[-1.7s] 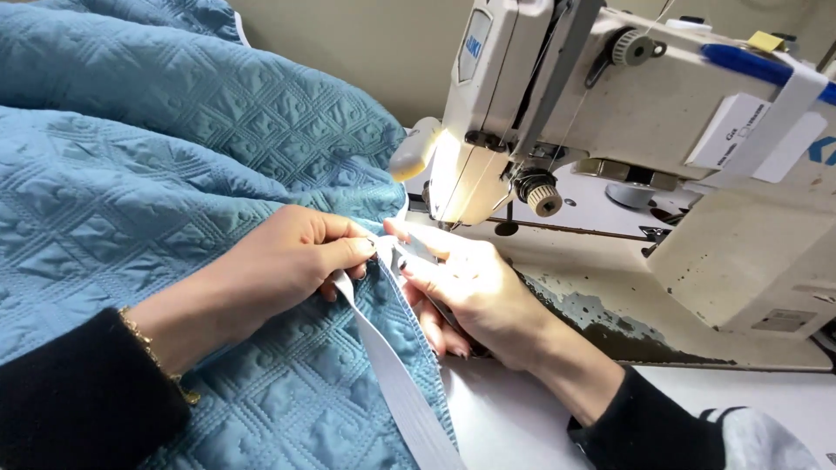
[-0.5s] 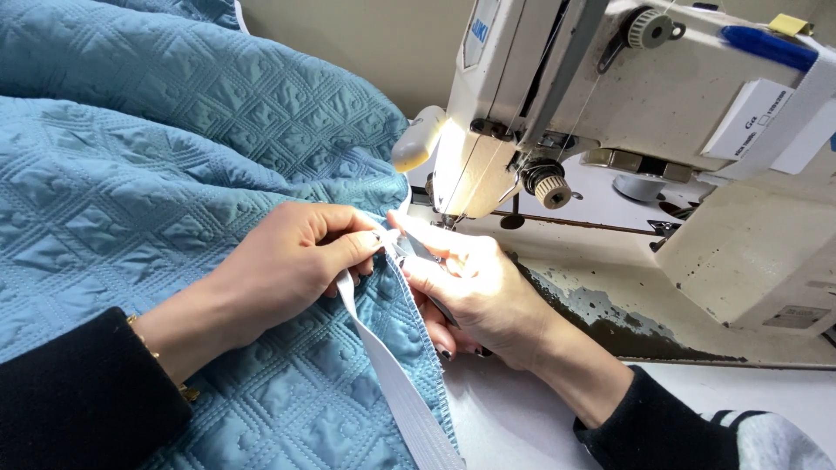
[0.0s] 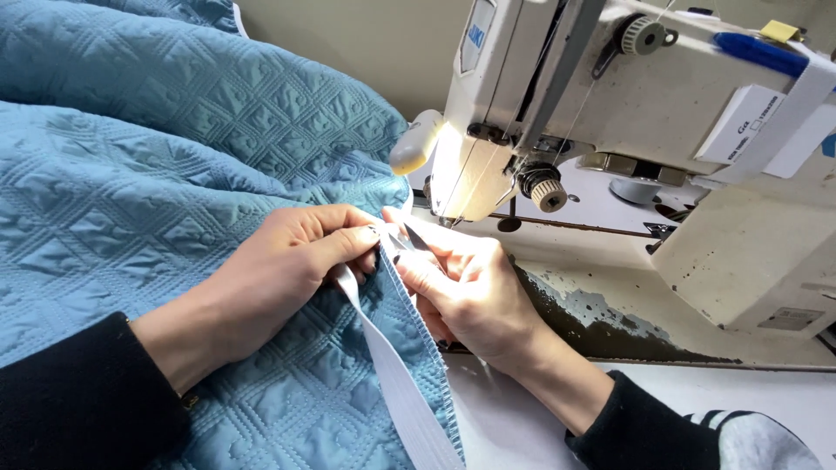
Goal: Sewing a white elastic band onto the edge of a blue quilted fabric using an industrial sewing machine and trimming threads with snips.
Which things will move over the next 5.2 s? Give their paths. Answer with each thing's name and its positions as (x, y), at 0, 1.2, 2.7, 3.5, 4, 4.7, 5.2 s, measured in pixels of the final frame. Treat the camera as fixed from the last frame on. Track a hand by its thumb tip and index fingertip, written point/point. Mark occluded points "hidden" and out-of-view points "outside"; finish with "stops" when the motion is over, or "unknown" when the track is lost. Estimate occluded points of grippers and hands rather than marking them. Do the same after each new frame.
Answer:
white elastic band: (384, 356) (394, 365) (389, 366) (394, 364) (391, 366) (438, 345) (443, 365)
metal thread snips: (425, 257) (436, 277) (426, 264) (432, 282) (430, 278) (458, 248) (471, 254)
left hand: (378, 236)/(368, 268) (393, 237)/(375, 274) (390, 239)/(377, 272) (388, 235)/(381, 264) (384, 241)/(377, 266) (398, 271)/(393, 273) (380, 250)/(409, 220)
right hand: (398, 265)/(388, 209) (408, 259)/(387, 208) (399, 263)/(392, 209) (398, 271)/(391, 212) (398, 275)/(389, 214) (411, 250)/(421, 263) (411, 270)/(441, 257)

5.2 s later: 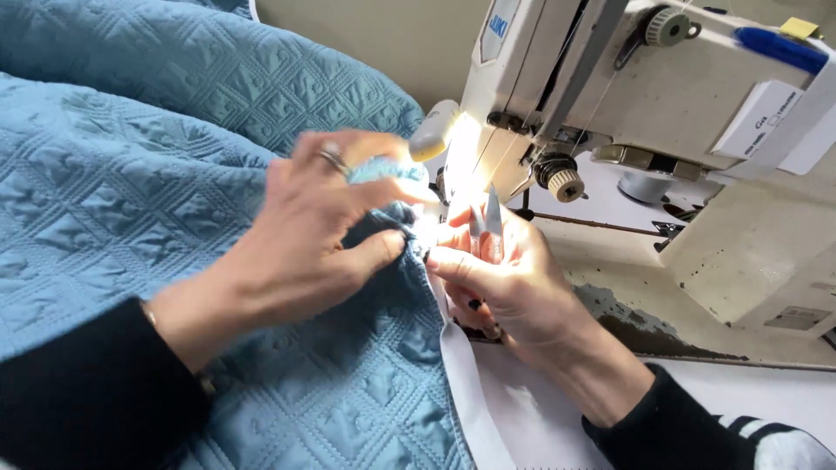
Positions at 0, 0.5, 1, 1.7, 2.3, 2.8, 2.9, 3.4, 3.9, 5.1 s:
white elastic band: (456, 350) (495, 350) (495, 360) (480, 381) (480, 380) (479, 381) (479, 381) (484, 381) (490, 384) (482, 335)
metal thread snips: (486, 242) (505, 228) (492, 237) (466, 278) (466, 279) (461, 274) (460, 270) (467, 276) (470, 284) (498, 236)
left hand: (396, 235)/(424, 207) (418, 234)/(418, 261) (413, 237)/(416, 243) (409, 223)/(419, 227) (411, 225)/(417, 226) (413, 226)/(419, 230) (413, 224)/(416, 230) (411, 222)/(410, 226) (414, 222)/(421, 232) (422, 236)/(386, 249)
right hand: (426, 256)/(456, 244) (443, 250)/(479, 232) (441, 245)/(482, 251) (438, 244)/(409, 222) (436, 244)/(406, 220) (432, 243)/(413, 226) (432, 239)/(417, 237) (435, 242)/(407, 233) (441, 250)/(417, 254) (470, 233)/(471, 267)

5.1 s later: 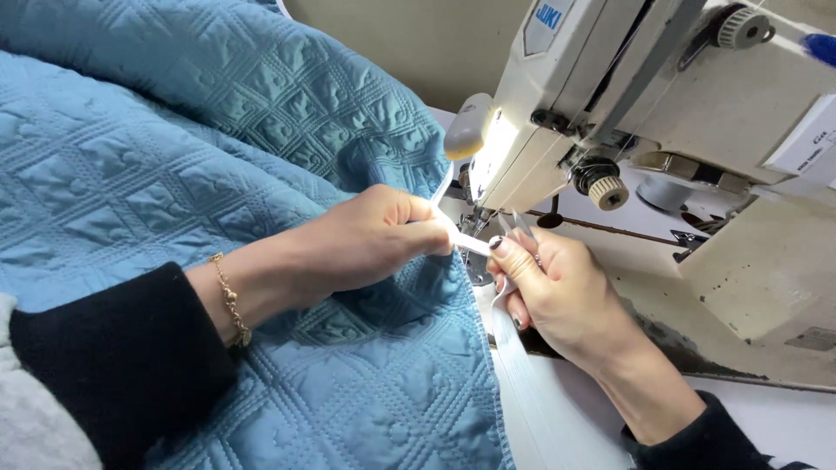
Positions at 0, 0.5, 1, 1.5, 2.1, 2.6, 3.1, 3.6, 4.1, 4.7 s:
blue quilted fabric: (232, 180) (257, 165) (263, 185) (256, 188) (252, 190) (247, 184) (243, 187) (253, 202) (256, 198) (258, 195)
white elastic band: (511, 347) (491, 251) (463, 224) (461, 227) (460, 228) (466, 216) (479, 242) (525, 405) (538, 445) (539, 444)
metal thread snips: (526, 245) (508, 249) (512, 294) (510, 296) (509, 298) (502, 256) (508, 288) (537, 276) (516, 330) (513, 338)
left hand: (452, 242)/(416, 253) (462, 225)/(451, 253) (461, 238)/(481, 240) (459, 241)/(478, 242) (458, 242)/(472, 244) (458, 230)/(485, 234) (467, 247)/(466, 270) (465, 246)/(460, 247) (444, 230)/(426, 256) (445, 246)/(436, 253)
right hand: (496, 242)/(496, 277) (476, 242)/(477, 276) (484, 254)/(450, 224) (481, 256)/(446, 229) (478, 262)/(446, 232) (476, 246)/(457, 226) (491, 232)/(470, 223) (482, 270)/(492, 276) (494, 275)/(470, 246) (483, 292)/(462, 247)

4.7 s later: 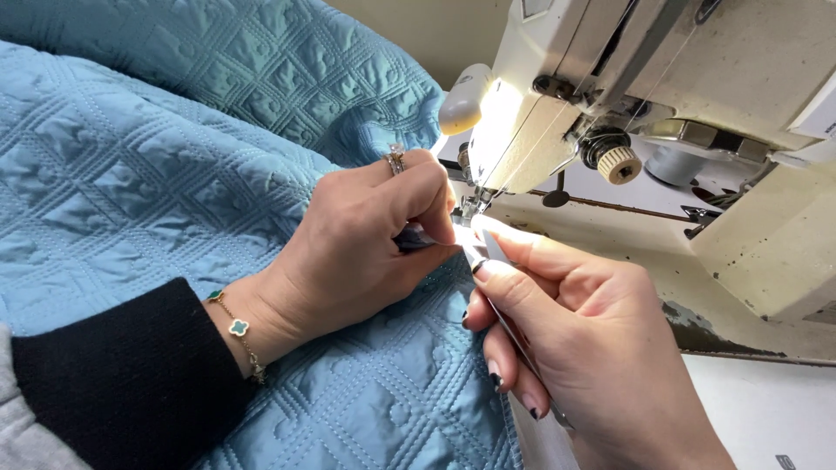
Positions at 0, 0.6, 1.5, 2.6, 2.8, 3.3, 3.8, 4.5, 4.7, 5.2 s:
blue quilted fabric: (232, 176) (224, 177) (217, 184) (207, 174) (203, 175) (191, 181) (195, 170) (197, 172) (195, 171) (175, 167)
white elastic band: (536, 431) (539, 441) (523, 426) (528, 376) (529, 380) (516, 390) (473, 385) (520, 384) (563, 363) (498, 286)
metal thread snips: (512, 320) (513, 324) (547, 292) (590, 261) (569, 273) (561, 276) (553, 340) (556, 260) (560, 252) (517, 241)
left hand: (440, 225)/(428, 234) (433, 232)/(429, 239) (483, 255)/(430, 241) (484, 293)/(434, 252) (483, 293)/(433, 251) (485, 318)/(439, 256) (464, 282)/(442, 257) (469, 276)/(453, 261) (473, 269)/(469, 273) (459, 233)/(462, 243)
right hand: (479, 273)/(459, 224) (482, 278)/(459, 227) (522, 238)/(526, 268) (537, 260)/(532, 286) (511, 272)/(487, 251) (514, 257)/(488, 255) (487, 367)/(503, 381) (479, 260)/(499, 310) (501, 269)/(519, 293) (488, 250)/(485, 244)

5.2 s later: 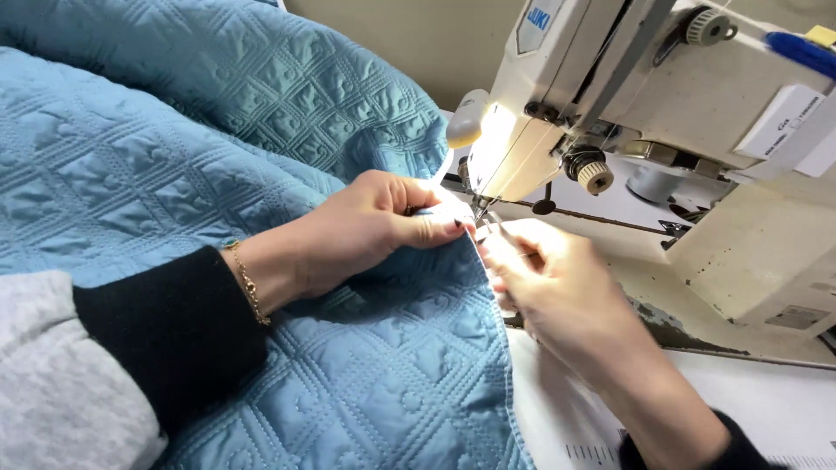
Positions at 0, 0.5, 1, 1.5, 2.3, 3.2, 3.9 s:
blue quilted fabric: (235, 176) (244, 184) (244, 185) (242, 182) (240, 183) (242, 213) (222, 214)
white elastic band: (496, 281) (522, 418) (519, 420) (516, 400) (520, 418) (507, 383) (461, 304)
metal thread snips: (512, 244) (523, 297) (517, 300) (533, 272) (522, 264) (532, 263) (504, 260)
left hand: (465, 235)/(467, 243) (472, 246)/(488, 247) (476, 253)/(476, 262) (471, 253)/(436, 270) (464, 268)/(411, 262) (450, 313)/(446, 293) (437, 299)/(451, 263)
right hand: (488, 251)/(485, 247) (486, 261)/(465, 246) (479, 268)/(457, 267) (491, 242)/(500, 267) (465, 257)/(469, 285) (481, 295)/(474, 300) (460, 285)/(460, 276)

